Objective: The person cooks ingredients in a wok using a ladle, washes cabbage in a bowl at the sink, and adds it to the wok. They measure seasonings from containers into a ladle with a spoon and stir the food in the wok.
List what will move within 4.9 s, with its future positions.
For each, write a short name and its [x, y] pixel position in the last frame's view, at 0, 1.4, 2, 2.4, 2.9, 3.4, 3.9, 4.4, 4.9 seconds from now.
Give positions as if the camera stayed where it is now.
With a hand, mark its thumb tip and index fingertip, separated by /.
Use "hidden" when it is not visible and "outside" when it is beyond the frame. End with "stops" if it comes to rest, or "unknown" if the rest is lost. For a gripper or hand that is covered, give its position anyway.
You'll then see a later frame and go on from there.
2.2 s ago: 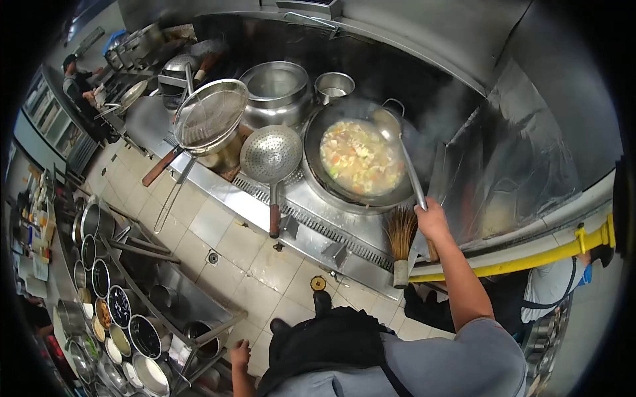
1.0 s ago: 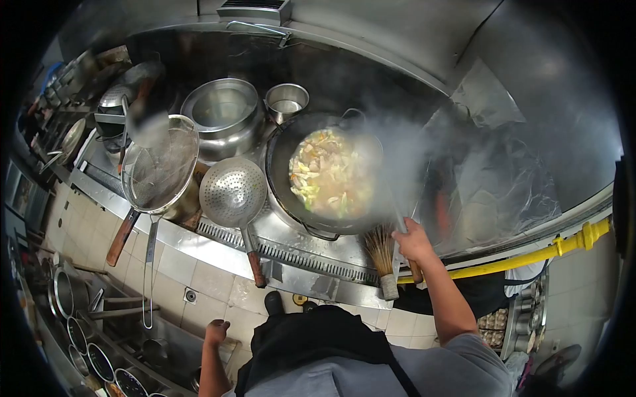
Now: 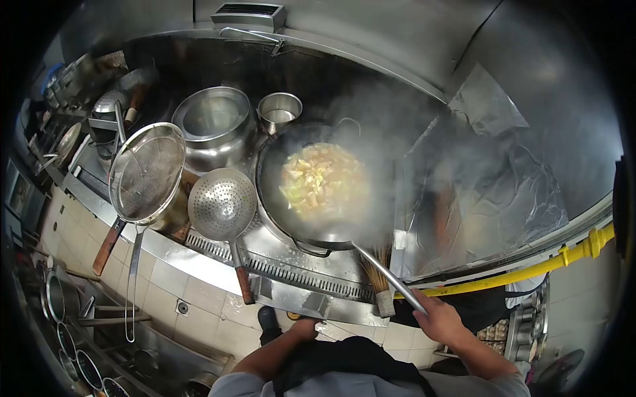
long steel ladle with wooden grip: [370, 258] [378, 217] [364, 205] [376, 200] [359, 235] [378, 204] [361, 209] [363, 214] [359, 228]
metal stove control lever: [309, 320] [308, 319] [317, 325] [324, 329] [334, 336] [324, 321] [316, 315] stops
left hand: [316, 334]/[320, 324] [322, 326]/[327, 314] [252, 346]/[243, 338] [246, 367]/[237, 360] [268, 351]/[263, 346] [325, 331]/[327, 324] [295, 360]/[286, 352] outside outside
right hand: [416, 315]/[417, 289] [409, 282]/[411, 259] [394, 258]/[396, 235] [382, 227]/[384, 219] [394, 258]/[383, 259] [404, 262]/[404, 242] [388, 251]/[388, 232] [375, 249]/[377, 226] outside

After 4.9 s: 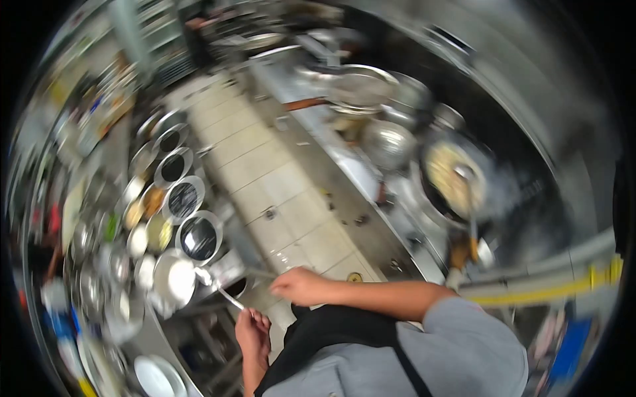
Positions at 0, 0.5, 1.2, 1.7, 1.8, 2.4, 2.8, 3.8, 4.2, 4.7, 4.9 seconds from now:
small metal tasting spoon: [223, 292] [448, 178] [480, 196] [494, 197] [493, 195] [471, 319] outside outside outside [218, 315] [204, 291]
left hand: [243, 306]/[252, 312] [359, 279]/[356, 276] [355, 305]/[346, 300] [338, 305]/[329, 299] [331, 304]/[322, 298] [302, 324]/[292, 317] [288, 336]/[278, 331] [269, 345]/[261, 340] [262, 338]/[254, 333] [269, 354]/[260, 349] [265, 367]/[257, 364]
right hand: [278, 288]/[274, 285] [448, 203]/[442, 199] [489, 200]/[489, 200] [503, 208]/[504, 206] [506, 207]/[505, 205] [535, 292]/[531, 273] outside outside outside [262, 296]/[263, 294] [224, 296]/[224, 290]

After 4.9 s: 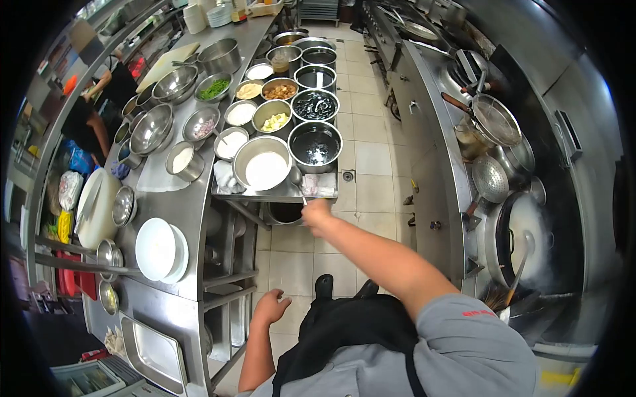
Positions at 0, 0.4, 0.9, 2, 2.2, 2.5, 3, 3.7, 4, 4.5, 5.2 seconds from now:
long steel ladle with wooden grip: [520, 268] [520, 268] [520, 268] [526, 270] [527, 265] [529, 266] [525, 279] [538, 264] [528, 264] [526, 273] [526, 273]
small metal tasting spoon: [300, 189] [292, 193] [297, 200] [297, 200] [297, 200] [297, 200] [297, 200] [297, 200] [297, 200] [269, 201] [521, 229]
left hand: [290, 300]/[281, 292] [292, 301]/[284, 293] [298, 293]/[290, 286] [422, 271]/[416, 260] [414, 276]/[407, 265] [413, 275]/[405, 263] [424, 276]/[417, 266] [428, 302]/[439, 288] [429, 294]/[431, 288] [269, 198]/[275, 209] [456, 273]/[452, 277]
right hand: [301, 209]/[303, 204] [279, 208]/[279, 212] [432, 280]/[437, 269] [525, 282]/[523, 283] [531, 281]/[527, 281] [527, 287]/[524, 289] [520, 314]/[528, 306] [527, 294]/[537, 288] [523, 292]/[533, 283] [387, 245]/[383, 235] [499, 246]/[494, 241]

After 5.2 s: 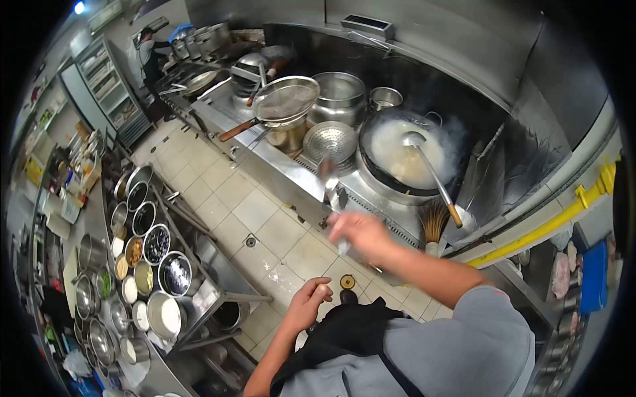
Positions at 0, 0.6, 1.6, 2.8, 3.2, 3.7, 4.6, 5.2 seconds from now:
small metal tasting spoon: [333, 197] hidden [405, 143] [278, 379] outside outside [194, 311] [191, 328]
left hand: [321, 285]/[327, 285] [298, 310]/[293, 308] [291, 314]/[283, 312] [270, 326]/[261, 322] [269, 333]/[261, 329] [262, 342]/[254, 339] [265, 377]/[259, 376] [262, 387]/[256, 386]
right hand: [340, 222]/[333, 222] [415, 155]/[415, 157] [423, 148]/[422, 146] [379, 339]/[353, 325] [310, 373]/[281, 365] [225, 374]/[202, 363] [208, 315]/[207, 315] [203, 337]/[203, 334]

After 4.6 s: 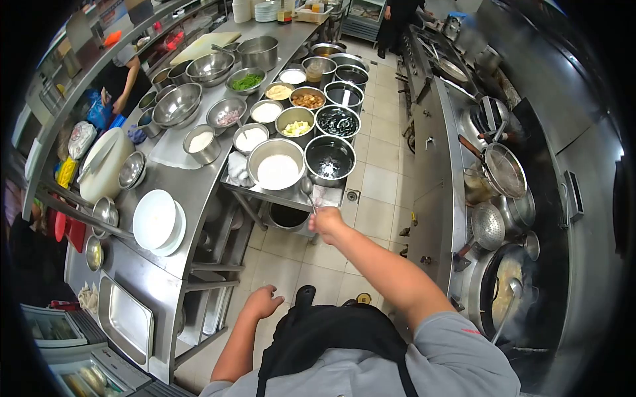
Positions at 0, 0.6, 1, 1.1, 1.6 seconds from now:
small metal tasting spoon: [310, 197] [288, 201] [288, 201] hidden hidden
left hand: [282, 299]/[274, 290] [266, 300]/[258, 291] [266, 314]/[257, 306] [266, 321]/[258, 314] [138, 247]/[138, 251]
right hand: [314, 213]/[312, 211] [288, 218]/[289, 216] [357, 300]/[357, 302] [363, 307]/[362, 308] [246, 282]/[242, 263]

